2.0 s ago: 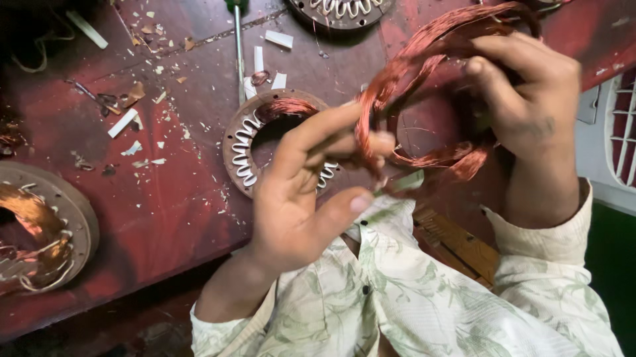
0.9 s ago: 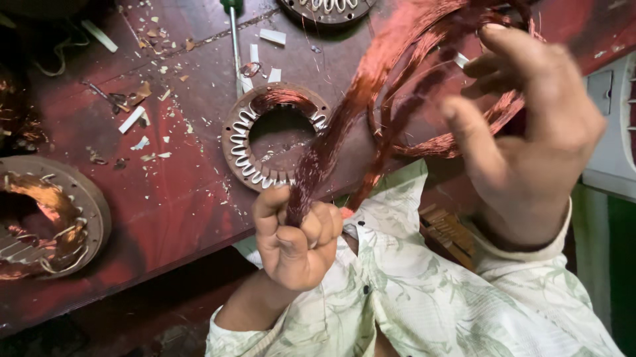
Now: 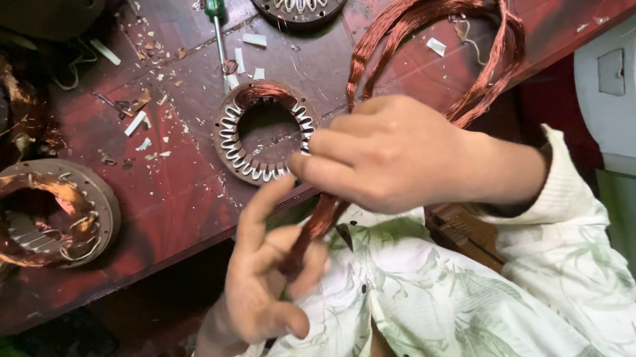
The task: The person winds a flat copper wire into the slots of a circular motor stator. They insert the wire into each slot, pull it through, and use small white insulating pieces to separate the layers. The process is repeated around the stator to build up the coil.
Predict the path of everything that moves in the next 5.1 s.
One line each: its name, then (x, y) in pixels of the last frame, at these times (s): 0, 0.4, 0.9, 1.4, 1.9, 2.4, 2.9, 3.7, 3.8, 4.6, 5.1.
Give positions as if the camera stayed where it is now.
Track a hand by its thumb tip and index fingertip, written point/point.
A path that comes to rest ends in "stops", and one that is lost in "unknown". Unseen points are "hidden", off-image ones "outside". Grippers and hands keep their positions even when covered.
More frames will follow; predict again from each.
small copper wire coil: (333, 198) (305, 187) (303, 198) (265, 201) (258, 210) (257, 220) (266, 194) (268, 215) (274, 212) (251, 191) (260, 185)
bunch of large copper wire coils: (437, 60) (437, 60) (437, 60) (437, 60) (435, 57) (430, 64) (424, 63) stops
left hand: (291, 333)/(281, 182) (242, 297)/(219, 215) (245, 319)/(262, 265) (147, 330)/(181, 256) (141, 305)/(182, 245) (137, 309)/(181, 251) (142, 260)/(177, 222) (121, 259)/(160, 269) (129, 259)/(166, 266) (110, 232)/(151, 235) (131, 228)/(165, 232)
right hand: (333, 180)/(304, 158) (336, 85)/(338, 74) (338, 73)/(343, 62) (371, 173)/(321, 109) (343, 112)/(340, 104) (357, 83)/(355, 68) (379, 163)/(348, 178) (390, 171)/(385, 209) (390, 169)/(368, 202) (374, 146)/(339, 165) (376, 140)/(348, 146)

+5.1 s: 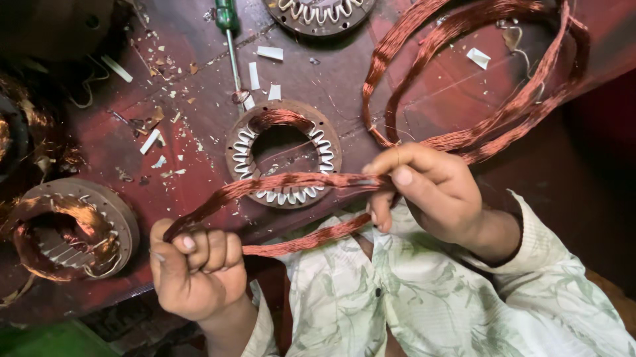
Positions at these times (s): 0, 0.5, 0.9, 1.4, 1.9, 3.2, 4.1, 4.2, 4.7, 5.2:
round metal stator with white slot liners and one copper winding: (283, 154) (283, 154) (283, 154) (283, 154) (283, 154) (283, 154) (247, 189) (259, 191) (288, 195) (285, 192)
small copper wire coil: (278, 213) (279, 216) (269, 217) (318, 201) (356, 217) (352, 216) (347, 160) (354, 159) (341, 170) (315, 183)
left hand: (153, 248)/(186, 251) (150, 243)/(186, 248) (139, 252)/(175, 255) (192, 282)/(215, 265) (271, 276)/(292, 272) (202, 330)/(196, 245) (242, 191)/(189, 194) (269, 200)/(210, 203) (276, 208)/(261, 182) (220, 209)/(217, 197)
right hand: (406, 173)/(375, 175) (396, 162)/(369, 161) (388, 161)/(366, 139) (317, 279)/(281, 276) (295, 286)/(275, 281) (316, 243)/(315, 209) (332, 180)/(335, 169) (329, 179)/(330, 165) (329, 204)/(326, 185) (339, 180)/(330, 160)

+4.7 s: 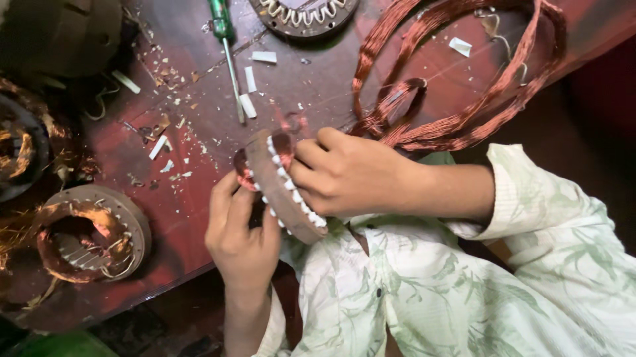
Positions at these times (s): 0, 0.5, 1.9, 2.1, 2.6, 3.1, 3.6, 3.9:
round metal stator with white slot liners and one copper winding: (283, 184) (278, 180) (301, 166) (293, 169) (266, 183) stops
small copper wire coil: (333, 159) (305, 169) (293, 191) (278, 191) (260, 197) stops
left hand: (272, 197)/(255, 171) (220, 200)/(216, 187) (246, 190)/(246, 168) (279, 191)/(262, 163) (256, 192)/(242, 181) (247, 182)/(245, 172) (255, 182)/(249, 177) (259, 179)/(251, 165)
right hand: (323, 192)/(320, 174) (328, 164)/(318, 146) (334, 167)/(319, 143) (326, 182)/(311, 160) (304, 190)/(291, 171) (342, 203)/(331, 190) (304, 156)/(294, 128) (298, 159)/(285, 142)

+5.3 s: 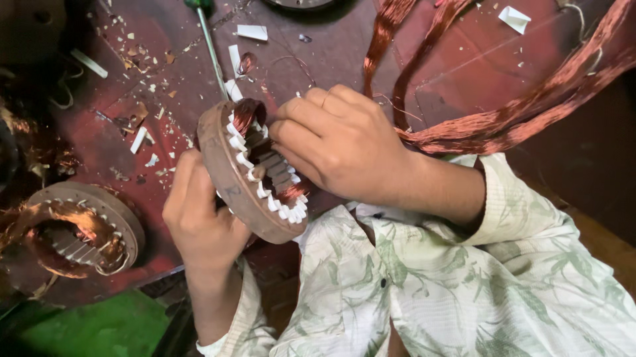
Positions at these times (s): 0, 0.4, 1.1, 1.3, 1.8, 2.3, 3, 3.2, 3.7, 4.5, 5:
round metal stator with white slot liners and one copper winding: (251, 171) (252, 184) (232, 185) (234, 177) (247, 171) (245, 162) (243, 169) (234, 173) (228, 172) (241, 171) (236, 167)
small copper wire coil: (266, 180) (269, 185) (254, 184) (255, 182) (261, 180) (266, 174) (267, 176) (259, 174) (254, 174) (266, 172) (264, 169)
left hand: (256, 172)/(233, 159) (247, 173)/(234, 155) (252, 167)/(230, 151) (249, 164)/(233, 148) (256, 156)/(236, 127) (254, 162)/(244, 141) (253, 157)/(239, 132) (253, 160)/(238, 137) (253, 154)/(241, 134) (254, 170)/(243, 156) (255, 167)/(244, 158)
right hand: (278, 147)/(279, 133) (295, 154)/(291, 141) (278, 151)/(271, 133) (276, 147)/(280, 134) (277, 159)/(268, 132) (282, 146)/(262, 122) (288, 142)/(284, 130) (294, 140)/(280, 125) (276, 138)/(265, 121) (288, 138)/(284, 121) (288, 137)/(287, 126)

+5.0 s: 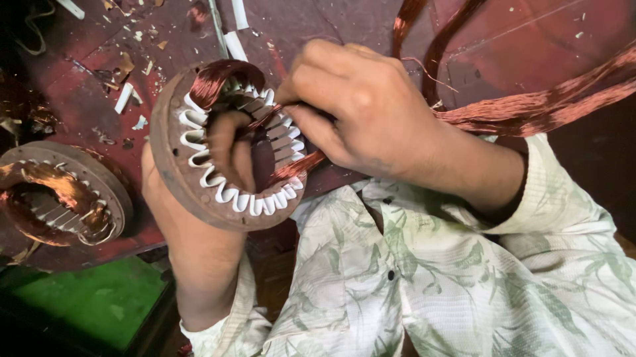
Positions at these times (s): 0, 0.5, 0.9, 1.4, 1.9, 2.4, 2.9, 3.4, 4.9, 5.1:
round metal stator with white slot liners and one copper winding: (229, 147) (245, 142) (249, 129) (238, 140) (227, 146) (225, 150) (231, 158) (257, 159) (278, 158) (271, 165)
small copper wire coil: (262, 151) (268, 148) (269, 148) (264, 146) (257, 149) (258, 152) (264, 155) (270, 158) (282, 151) (263, 160)
left hand: (251, 148)/(239, 136) (248, 154)/(236, 146) (249, 134)/(232, 123) (249, 136)/(238, 123) (248, 130)/(240, 116) (249, 135)/(218, 117) (267, 118)/(190, 73) (276, 133)/(186, 75) (285, 123)/(256, 93) (281, 128)/(239, 95)
right hand: (293, 114)/(294, 100) (298, 120)/(286, 108) (301, 108)/(291, 94) (301, 107)/(295, 97) (295, 116)/(276, 96) (290, 105)/(291, 86) (299, 120)/(288, 94) (312, 117)/(290, 100) (333, 124)/(314, 104) (337, 133)/(311, 102)

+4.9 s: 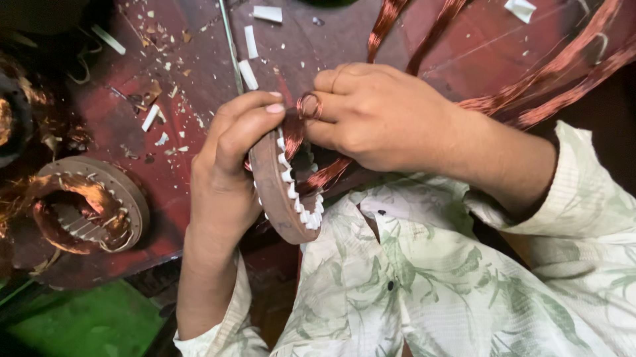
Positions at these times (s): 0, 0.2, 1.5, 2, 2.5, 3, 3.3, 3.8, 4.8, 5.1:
round metal stator with white slot liners and one copper winding: (285, 174) (278, 177) (267, 170) (244, 153) (256, 159) (264, 148) (261, 151) (262, 164) (273, 167) (276, 171)
small copper wire coil: (288, 167) (270, 170) (247, 181) (239, 185) (245, 184) (257, 172) (260, 170) (257, 172) (259, 183) (259, 180)
small white insulating strip: (250, 42) (250, 42) (292, 45) hidden hidden hidden (289, 119) hidden hidden hidden
left hand: (291, 144)/(266, 118) (287, 148)/(253, 118) (223, 216)/(182, 189) (282, 200)/(265, 133) (306, 215)/(288, 159) (305, 210)/(289, 157) (302, 218)/(288, 170) (259, 252)/(221, 201) (286, 204)/(285, 177) (275, 211)/(273, 197)
right hand: (331, 144)/(315, 129) (331, 149)/(309, 123) (331, 37)/(320, 9) (347, 133)/(322, 120) (309, 130)/(301, 115) (299, 132)/(292, 120) (303, 122)/(301, 104) (328, 152)/(330, 142) (319, 184)/(291, 166) (324, 184)/(294, 167)

